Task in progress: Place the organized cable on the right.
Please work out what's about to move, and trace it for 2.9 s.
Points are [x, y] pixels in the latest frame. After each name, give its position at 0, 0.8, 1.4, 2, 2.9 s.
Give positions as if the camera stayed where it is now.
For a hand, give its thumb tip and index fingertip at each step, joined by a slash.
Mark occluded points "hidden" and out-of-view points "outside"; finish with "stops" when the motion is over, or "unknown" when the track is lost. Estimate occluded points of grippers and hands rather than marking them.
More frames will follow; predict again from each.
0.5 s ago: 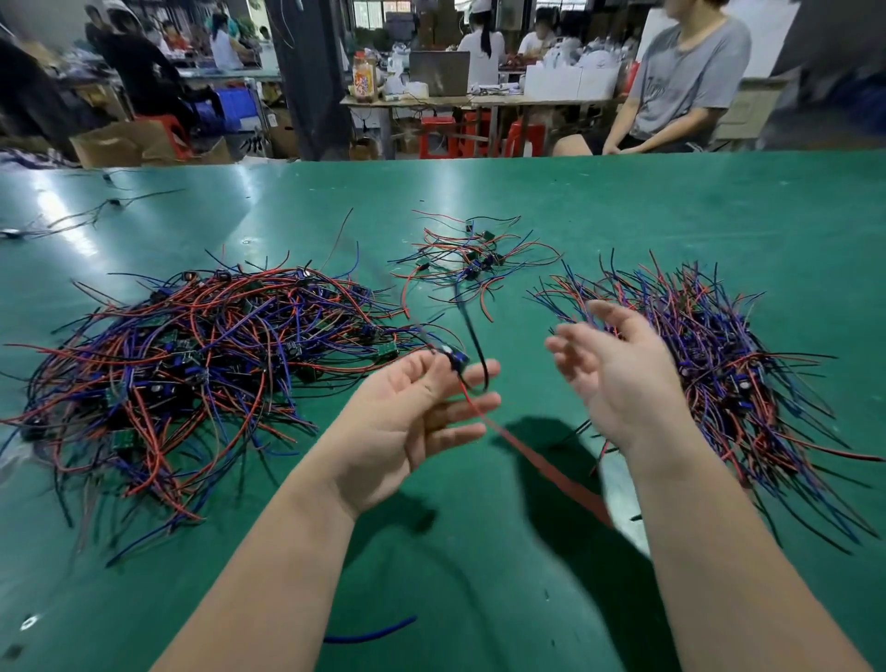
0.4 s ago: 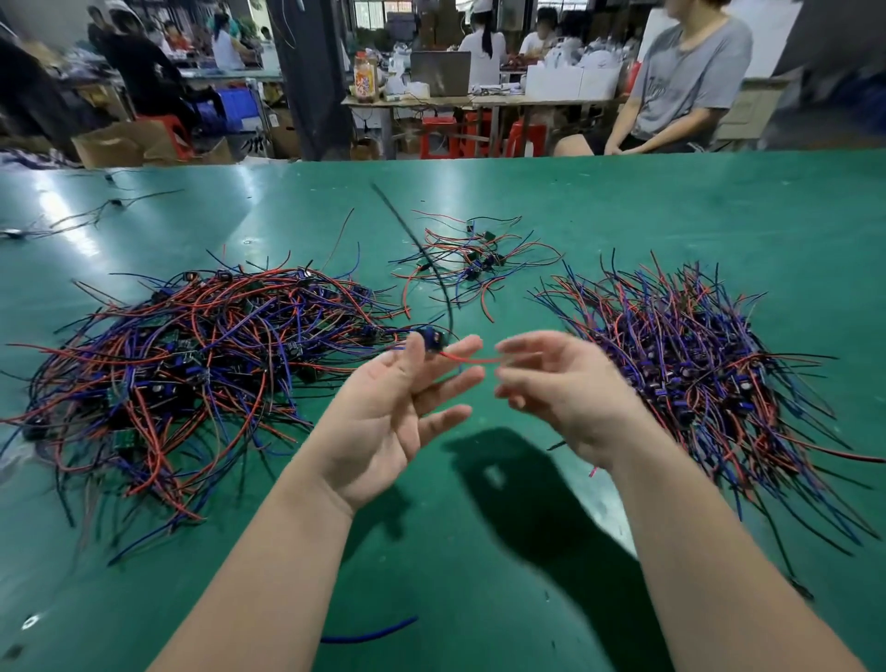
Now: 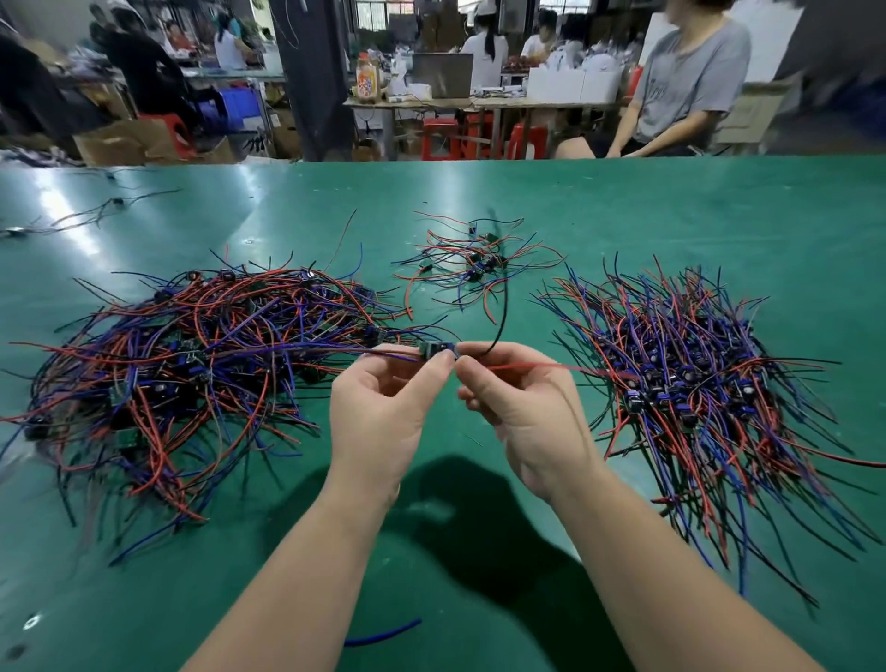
small circuit module with red, black and blue wires: [438, 351] [480, 392] [501, 427] [500, 452] [454, 392]
left hand: [448, 348]/[430, 361] [481, 378]/[487, 399] [517, 433]/[505, 433] [515, 463]/[497, 458] [468, 383]/[456, 391]
right hand: [455, 370]/[453, 357] [491, 367]/[491, 360] [524, 346]/[536, 346] [560, 341]/[579, 341] [540, 331]/[557, 335]

